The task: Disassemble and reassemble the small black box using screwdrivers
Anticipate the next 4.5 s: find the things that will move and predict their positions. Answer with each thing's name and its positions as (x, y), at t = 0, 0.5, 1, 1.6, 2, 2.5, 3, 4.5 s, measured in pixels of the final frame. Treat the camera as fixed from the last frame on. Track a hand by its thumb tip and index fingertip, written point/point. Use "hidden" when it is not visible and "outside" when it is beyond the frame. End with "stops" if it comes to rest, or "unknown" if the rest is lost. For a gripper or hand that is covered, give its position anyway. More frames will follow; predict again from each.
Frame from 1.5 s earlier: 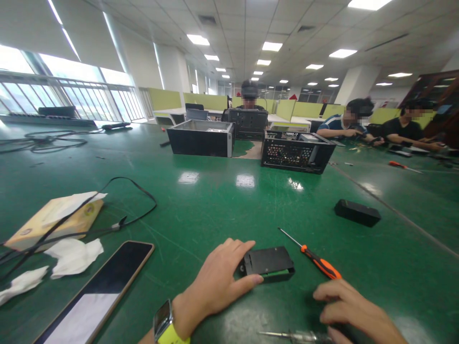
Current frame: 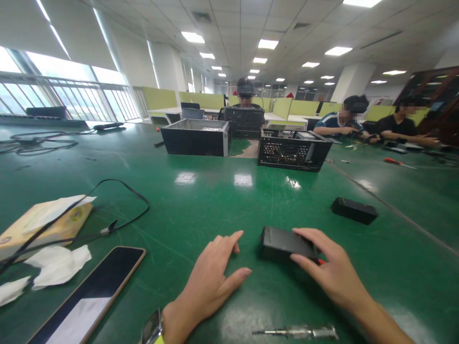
small black box: (288, 247) (330, 226) (322, 213) stops
small black box: (354, 210) (354, 210) (354, 210) (354, 205) (270, 277) (268, 276) stops
orange and black screwdriver: (321, 262) (321, 262) (321, 262) (321, 262) (321, 262) (333, 254) (331, 253) (313, 220)
left hand: (248, 269)/(244, 236) (246, 264)/(246, 238) (246, 265)/(246, 241) (249, 270)/(248, 242) (262, 294)/(258, 257) (260, 289)/(257, 264) (260, 288)/(257, 265) (262, 291)/(257, 265)
right hand: (296, 254)/(294, 233) (332, 228)/(337, 220) (362, 214)/(384, 207) (356, 217)/(360, 205) (291, 292)/(281, 253) (348, 244)/(341, 242) (349, 246)/(342, 247) (309, 221)/(321, 238)

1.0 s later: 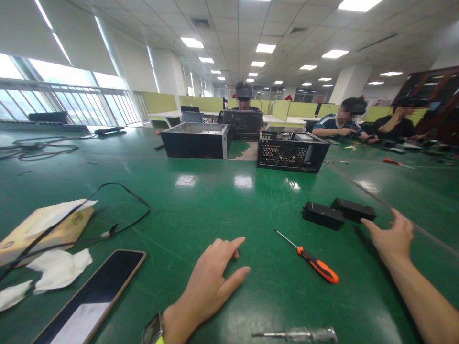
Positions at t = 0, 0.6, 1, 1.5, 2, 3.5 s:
small black box: (354, 210) (351, 206) (269, 278) (266, 277) (266, 277) (267, 274)
orange and black screwdriver: (310, 259) (310, 259) (310, 259) (329, 254) (327, 253) (305, 221)
left hand: (245, 267)/(246, 243) (248, 272)/(248, 244) (261, 295)/(257, 259) (260, 291)/(256, 266) (260, 289)/(256, 266) (261, 293)/(256, 267)
right hand: (361, 214)/(382, 207) (354, 217)/(357, 205) (290, 293)/(280, 255) (346, 244)/(339, 243) (347, 246)/(340, 248) (305, 222)/(318, 238)

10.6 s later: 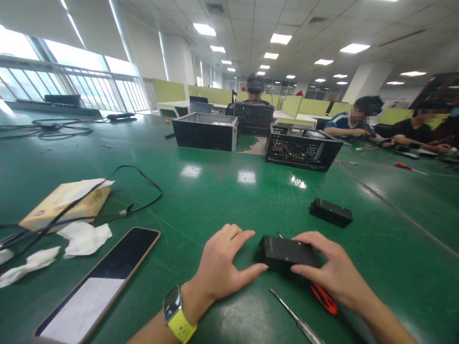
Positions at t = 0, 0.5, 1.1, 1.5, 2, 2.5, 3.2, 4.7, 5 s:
small black box: (331, 213) (331, 213) (333, 209) (340, 208) (274, 243) (264, 257) stops
small black box: (287, 254) (339, 228) (341, 229) (341, 229) (341, 229) (339, 227) (340, 228) hidden hidden
orange and black screwdriver: (317, 287) (317, 287) (317, 287) (317, 287) (317, 287) (317, 287) (313, 268) (301, 213) (296, 212)
left hand: (265, 267)/(255, 236) (255, 250)/(250, 236) (256, 250)/(252, 239) (258, 247)/(253, 238) (263, 263)/(254, 224) (261, 267)/(257, 245) (260, 264)/(257, 244) (262, 265)/(258, 246) (263, 268)/(257, 247)
right hand: (293, 264)/(292, 245) (348, 231)/(355, 222) (348, 217)/(345, 208) (353, 215)/(353, 211) (293, 251)/(287, 233) (335, 230)/(334, 217) (317, 273)/(323, 271) (294, 215)/(296, 204) (305, 213)/(294, 200)

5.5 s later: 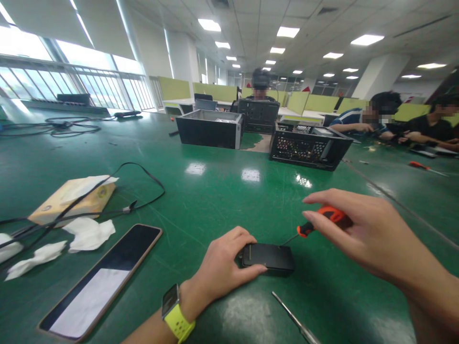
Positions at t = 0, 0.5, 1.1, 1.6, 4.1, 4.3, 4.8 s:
small black box: (268, 260) (267, 260) (268, 259) (267, 259) (267, 260) (266, 259) (321, 228)
orange and black screwdriver: (309, 227) (306, 240) (300, 242) (304, 253) (325, 267) stops
clear-handled tester screwdriver: (301, 326) (301, 326) (301, 326) (301, 326) hidden (300, 316) (300, 316)
left hand: (264, 268)/(259, 248) (264, 270)/(259, 248) (264, 270)/(259, 249) (265, 270)/(259, 248) (264, 271)/(257, 244) (263, 272)/(256, 244) (253, 245)/(249, 232)
right hand: (310, 217)/(306, 213) (308, 213)/(323, 235) (301, 216)/(320, 237) (311, 239)/(313, 245) unknown

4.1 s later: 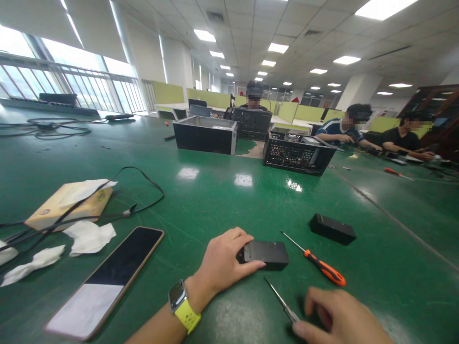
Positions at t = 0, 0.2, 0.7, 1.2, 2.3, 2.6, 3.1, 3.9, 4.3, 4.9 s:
small black box: (264, 254) (263, 254) (310, 225) (304, 221) (294, 208) (295, 208) (302, 207) stops
small black box: (333, 228) (333, 228) (333, 228) (333, 228) (263, 248) stops
orange and black screwdriver: (315, 261) (315, 261) (315, 261) (315, 261) (315, 261) (315, 261) (315, 261) (308, 241) (318, 227) (311, 225)
left hand: (262, 265)/(255, 242) (261, 266)/(253, 241) (252, 241)/(247, 230) (250, 242)/(248, 233) (257, 260)/(254, 239) (254, 255)/(253, 239) stops

